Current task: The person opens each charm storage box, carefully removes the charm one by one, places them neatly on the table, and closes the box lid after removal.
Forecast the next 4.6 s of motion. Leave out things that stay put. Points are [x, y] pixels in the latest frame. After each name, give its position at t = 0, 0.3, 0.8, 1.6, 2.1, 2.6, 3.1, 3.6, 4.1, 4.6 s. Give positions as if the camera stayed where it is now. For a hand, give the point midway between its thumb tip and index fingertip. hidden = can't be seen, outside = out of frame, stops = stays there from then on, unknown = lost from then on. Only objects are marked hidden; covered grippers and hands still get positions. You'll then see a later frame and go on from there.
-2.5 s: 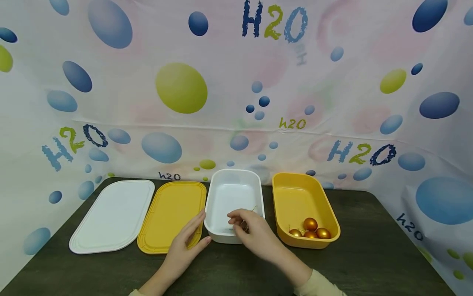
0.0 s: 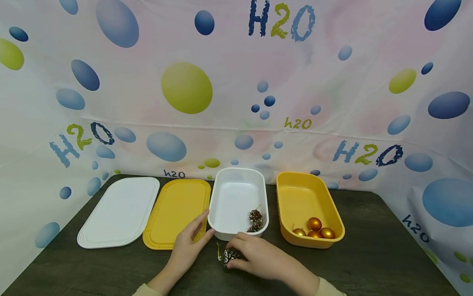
frosted pine cone ornament: [232, 256] [226, 261] [222, 261] stops
frosted pine cone ornament: [256, 216] [256, 216] [256, 216] [256, 216] [256, 216] [256, 216] [252, 215] [251, 213] [248, 209] [243, 210]
right hand: [225, 261] [221, 264] [217, 261] [236, 230] [248, 211] [252, 214] [249, 216] [247, 215] stops

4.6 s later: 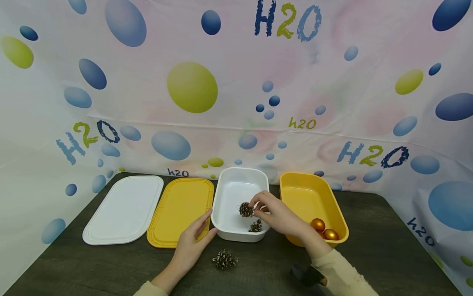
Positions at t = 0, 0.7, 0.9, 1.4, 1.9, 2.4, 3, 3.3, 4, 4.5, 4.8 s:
frosted pine cone ornament: [247, 210] [247, 227] [250, 235] [253, 254] [253, 262] stops
right hand: [251, 211] [253, 227] [255, 236] [260, 254] [259, 263] [258, 263] [256, 263] [256, 263] [258, 250] [252, 229] [251, 223]

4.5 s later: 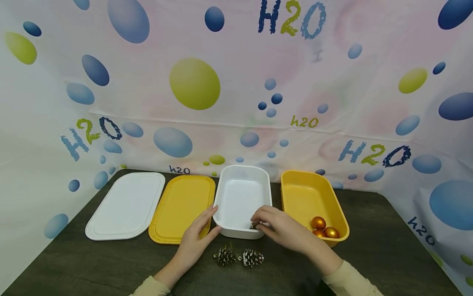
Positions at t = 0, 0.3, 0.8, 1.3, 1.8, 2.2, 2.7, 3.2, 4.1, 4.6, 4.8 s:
frosted pine cone ornament: [255, 224] [255, 224] [256, 224] [253, 219] [258, 219] [266, 232] [272, 248] [274, 256] [277, 257] stops
right hand: [254, 227] [252, 221] [253, 225] [252, 220] [256, 220] [266, 235] [273, 252] [276, 258] stops

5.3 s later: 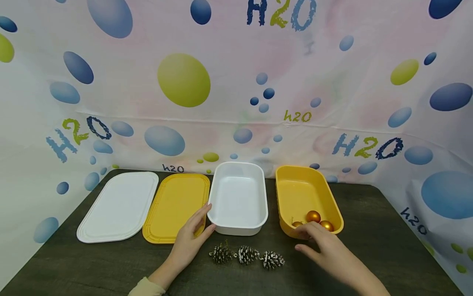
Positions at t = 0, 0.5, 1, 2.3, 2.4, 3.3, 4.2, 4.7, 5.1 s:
right hand: [295, 241] [332, 220] stops

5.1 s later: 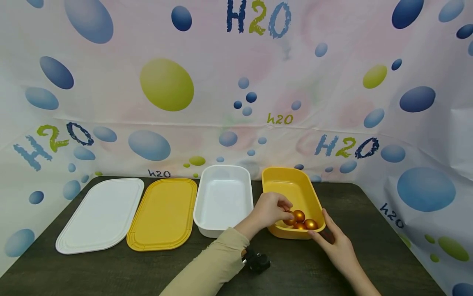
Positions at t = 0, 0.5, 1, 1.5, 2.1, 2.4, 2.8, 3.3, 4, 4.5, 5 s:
gold ball ornament: [288, 218] [276, 213] [235, 239] [210, 266] [205, 272] stops
left hand: [293, 213] [278, 209] [237, 236] [211, 262] [207, 268] [206, 271] [206, 271] [206, 274] [218, 246] [259, 210] [294, 206]

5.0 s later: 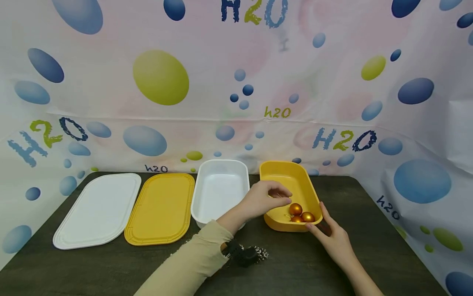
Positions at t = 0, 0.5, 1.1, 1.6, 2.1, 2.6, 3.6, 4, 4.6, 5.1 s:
orange-gold ball ornament: [296, 210] [296, 210] [296, 210] [295, 209] [295, 211] [298, 204] [299, 197] [297, 196] [295, 190] [291, 195]
left hand: [292, 200] [302, 199] [297, 204] [297, 207] [297, 209] [299, 203] [299, 197] [299, 197] [296, 192] [294, 196]

